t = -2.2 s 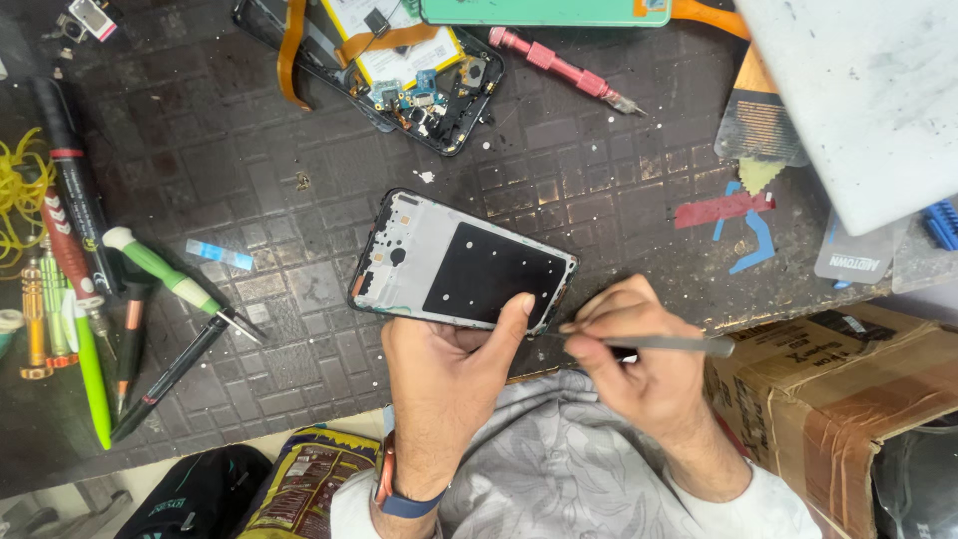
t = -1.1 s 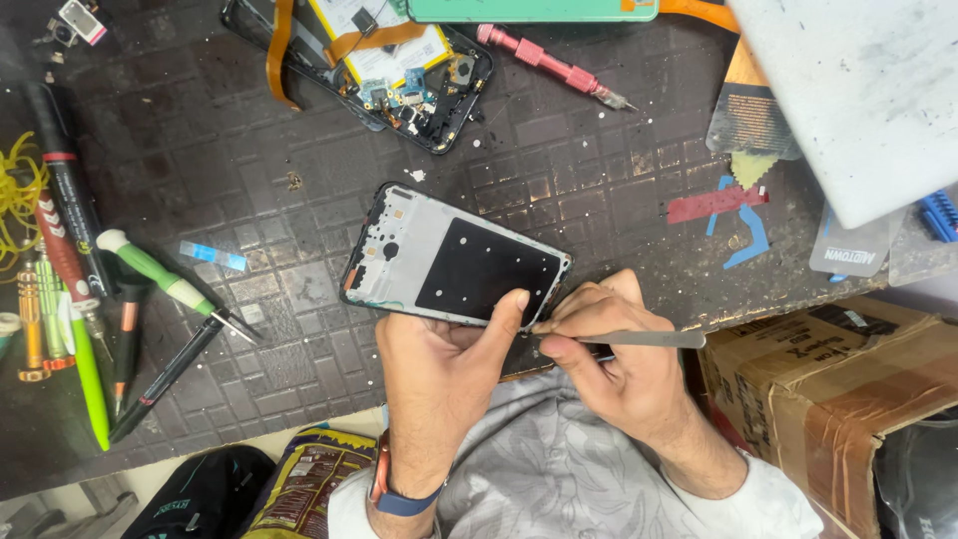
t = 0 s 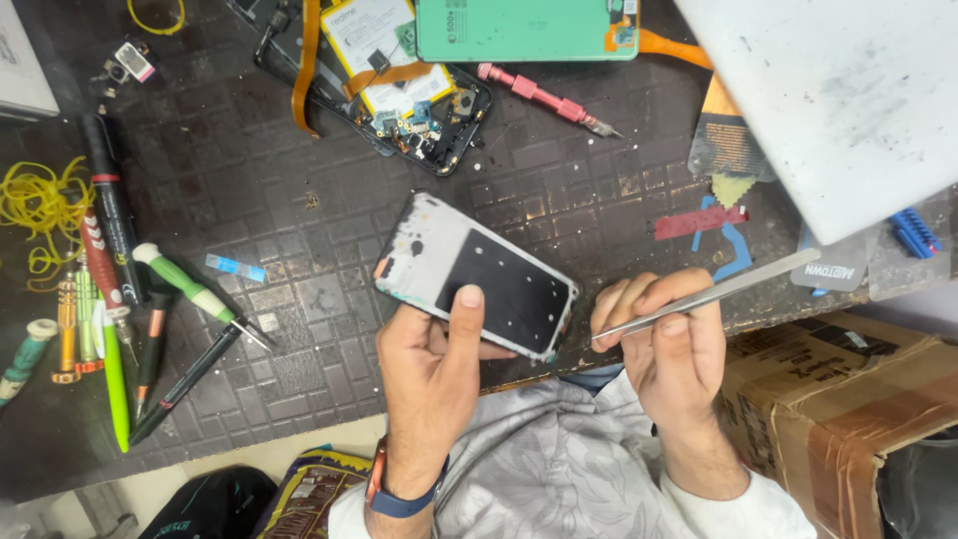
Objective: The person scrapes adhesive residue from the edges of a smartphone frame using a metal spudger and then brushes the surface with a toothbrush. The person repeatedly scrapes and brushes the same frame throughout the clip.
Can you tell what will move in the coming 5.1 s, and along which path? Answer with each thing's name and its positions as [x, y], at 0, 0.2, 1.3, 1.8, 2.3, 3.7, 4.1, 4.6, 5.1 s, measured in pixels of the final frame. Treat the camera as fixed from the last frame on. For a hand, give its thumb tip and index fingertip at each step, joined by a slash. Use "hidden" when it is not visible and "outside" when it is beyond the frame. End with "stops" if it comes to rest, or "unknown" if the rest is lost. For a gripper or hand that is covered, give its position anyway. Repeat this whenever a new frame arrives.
smartphone frame with black and silver plate: [477, 277] [490, 297] [506, 319] [517, 298] [513, 298] [508, 290] stops
metal tweezers-like scraping tool: [704, 296] [712, 308] [719, 304] [737, 307] [768, 334] [703, 330] [702, 321] [696, 329] [728, 330]
left hand: [472, 294]/[483, 285] [491, 321]/[421, 260] [505, 320]/[407, 257] [516, 303]/[429, 265] [514, 302]/[444, 259] [499, 294]/[451, 262] [498, 292]/[447, 266] stops
right hand: [676, 321]/[647, 308] [679, 334]/[653, 317] [699, 317]/[662, 307] [704, 310]/[673, 297] [691, 317]/[701, 301] [631, 295]/[646, 295] [628, 292]/[645, 289] [627, 291]/[641, 292] [648, 288]/[662, 291]

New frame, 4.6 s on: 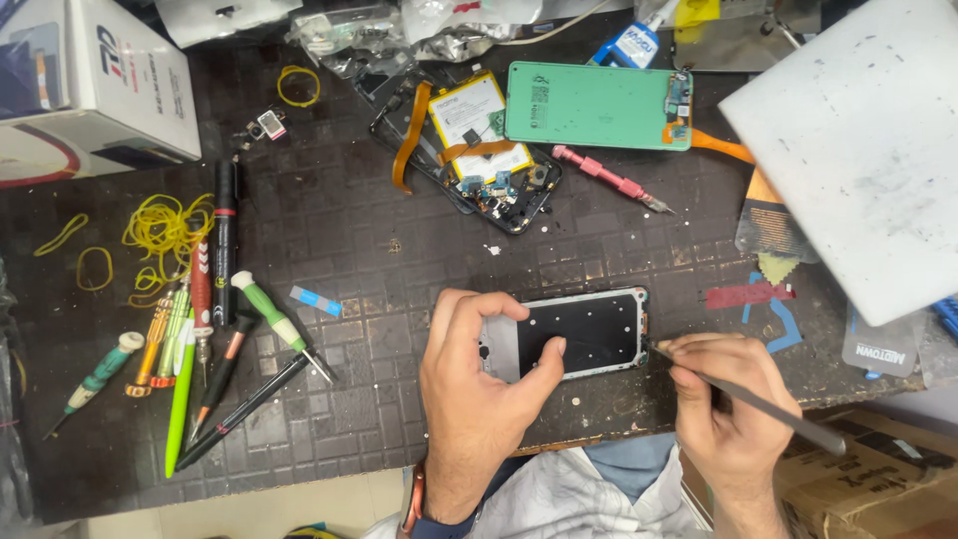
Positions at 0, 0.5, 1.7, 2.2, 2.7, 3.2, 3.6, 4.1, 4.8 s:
metal tweezers-like scraping tool: [744, 395] [777, 399] [777, 393] [761, 387] [750, 399] [745, 399] [754, 397] [762, 395] [752, 400]
left hand: [552, 342]/[513, 314] [553, 342]/[514, 316] [552, 341]/[513, 313] [556, 341]/[514, 312] [555, 340]/[517, 312] [552, 339]/[522, 313] [553, 337]/[523, 284] stops
right hand: [673, 354]/[687, 355] [693, 353]/[708, 358] [692, 354]/[707, 355] [680, 356]/[699, 355] [678, 357]/[693, 355] [673, 353]/[688, 352] [676, 358]/[686, 359] [688, 357]/[699, 355] [678, 355]/[693, 357]

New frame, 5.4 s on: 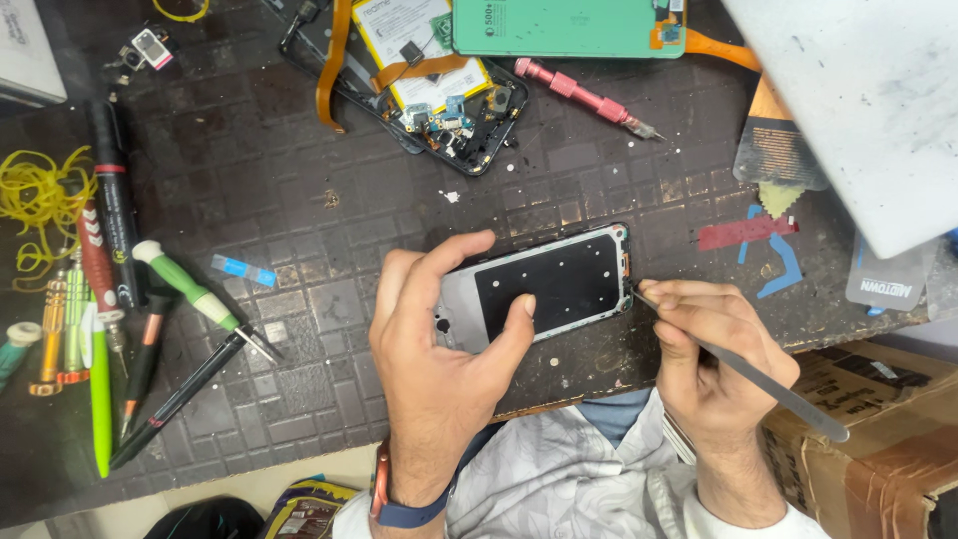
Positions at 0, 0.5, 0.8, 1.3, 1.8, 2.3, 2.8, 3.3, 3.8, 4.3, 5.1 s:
smartphone frame with black and silver plate: [533, 290] [533, 288] [531, 289] [533, 293] [536, 294] [535, 294] [540, 295] [543, 294] [547, 292] [558, 291] [557, 290]
metal tweezers-like scraping tool: [737, 362] [739, 362] [740, 352] [739, 339] [747, 332] [731, 346] [732, 359] [731, 355] [742, 332] [745, 316] [762, 342]
left hand: [522, 300]/[481, 240] [520, 299]/[475, 235] [520, 299]/[476, 238] [521, 303]/[478, 243] [523, 301]/[480, 245] [526, 300]/[480, 248] [530, 302]/[486, 249] [531, 303]/[487, 252] [535, 301]/[491, 252] [554, 309]/[505, 263] [557, 306]/[508, 260]
right hand: [656, 305]/[674, 305] [656, 307]/[671, 310] [659, 302]/[668, 309] [646, 320]/[657, 318] [659, 307]/[666, 314] [630, 327]/[642, 321] [631, 332]/[644, 328] [623, 332]/[639, 328] [634, 318]/[647, 312] [657, 307]/[645, 304] [670, 308]/[658, 311]

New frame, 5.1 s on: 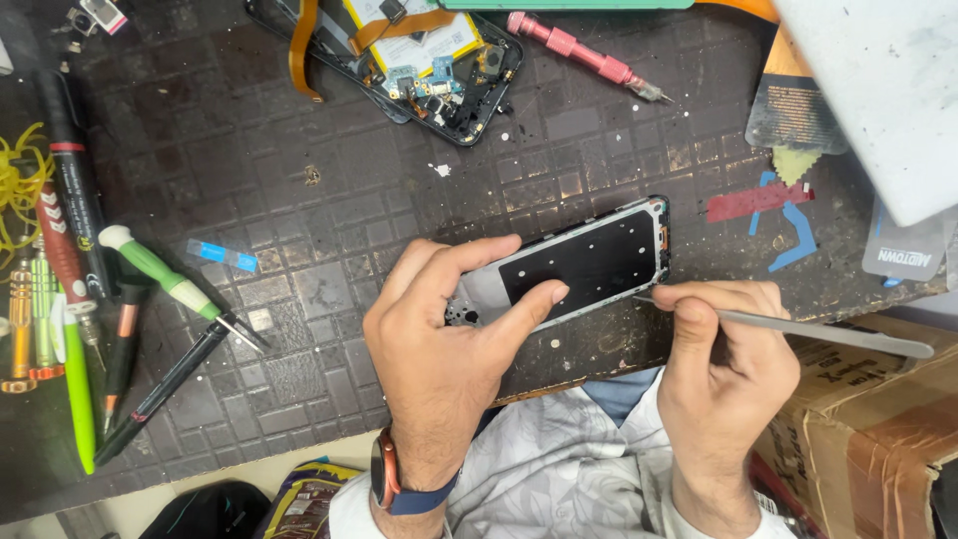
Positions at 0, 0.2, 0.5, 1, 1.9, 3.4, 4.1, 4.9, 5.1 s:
metal tweezers-like scraping tool: [778, 323] [782, 320] [777, 321] [778, 320] [748, 325] [847, 138] hidden hidden [832, 122]
orange and white toothbrush: [744, 4] [744, 4] [744, 4] [744, 4] [744, 4] [744, 4] outside outside outside
green-backed phone display: [566, 4] [566, 4] [566, 4] [566, 4] [566, 4] [566, 4] [566, 4] outside outside
white foam board: [883, 84] [883, 84] [883, 84] [883, 84] [883, 84] [883, 84] outside outside outside
left hand: [558, 287]/[504, 237] [556, 290]/[505, 240] [557, 288]/[504, 242] [556, 290]/[506, 240] [558, 289]/[504, 242] [543, 272]/[499, 236] stops
right hand: [679, 287]/[665, 290] [679, 282]/[665, 295] [667, 283]/[654, 299] [664, 284]/[649, 303] [630, 297]/[618, 307] [841, 188]/[868, 216] [735, 29]/outside outside outside

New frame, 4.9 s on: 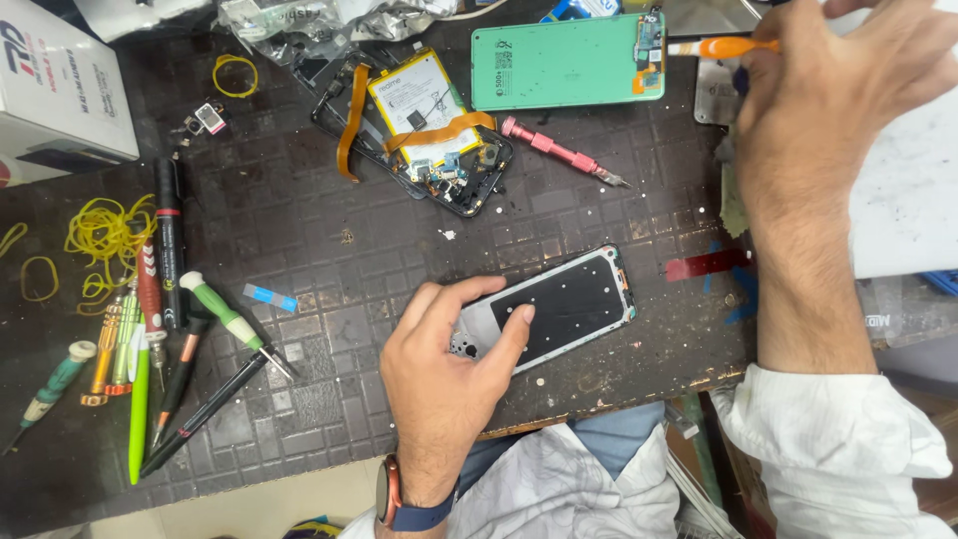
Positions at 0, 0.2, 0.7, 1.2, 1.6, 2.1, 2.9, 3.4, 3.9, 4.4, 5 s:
smartphone frame with black and silver plate: [542, 314] [541, 312] [541, 315] [540, 311] [542, 317] [544, 320] [544, 318] [562, 334] [587, 378] [555, 360] [557, 359]
orange and white toothbrush: [737, 48] [759, 28] [717, 172] [680, 296] [655, 384] [614, 411] [660, 390] [681, 372] [669, 364] [664, 455] [646, 391]
green-backed phone display: [569, 61] [568, 51] [562, 112] stops
white foam board: [906, 157] [912, 163] [897, 135] [850, 199] stops
orange and black plastic packet: hidden hidden [803, 62] [773, 152] stops
left hand: [524, 311]/[493, 282] [523, 311]/[492, 282] [522, 313]/[490, 284] [525, 313]/[491, 288] [530, 318]/[496, 292] [534, 326]/[500, 295] [534, 325]/[498, 297] [544, 344]/[524, 318] [585, 394]/[548, 374] [563, 368]/[529, 367] [566, 369]/[534, 364]
right hand: [782, 91]/[780, 60] [811, 77]/[819, 37] [896, 34]/[864, 36] [833, 296]/[854, 232] [668, 447]/[653, 382] [653, 460]/[628, 397] [675, 444]/[653, 384] [684, 424]/[680, 368] [673, 413]/[663, 358] [695, 514]/[671, 463] [671, 458]/[647, 403]

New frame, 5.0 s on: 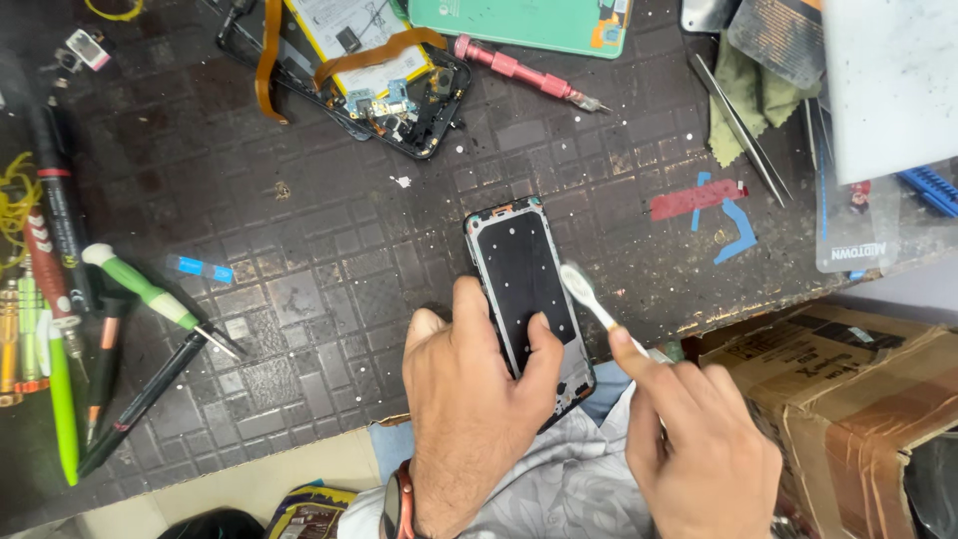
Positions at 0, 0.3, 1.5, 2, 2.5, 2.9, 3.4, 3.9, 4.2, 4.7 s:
smartphone frame with black and silver plate: [528, 311] [528, 309] [519, 308] [514, 302] [517, 297] [499, 273] [491, 268] [480, 300] stops
orange and white toothbrush: [626, 338] [635, 419] [670, 448] [629, 399] [628, 388] [628, 358] [660, 393] [608, 374] [614, 333] [615, 327]
left hand: [539, 322]/[503, 320] [537, 321]/[502, 318] [530, 316]/[498, 313] [525, 314]/[494, 306] [525, 309]/[495, 308] [529, 295]/[492, 271] [519, 286]/[483, 268] [523, 302]/[505, 291] stops
right hand: [654, 402]/[628, 349] [664, 465]/[639, 420] [649, 470]/[622, 448] [645, 463]/[643, 396] [649, 441]/[629, 379] [638, 414]/[626, 360] [629, 401]/[651, 361] [624, 423]/[611, 355] [632, 410]/[618, 328] [625, 403]/[623, 316]

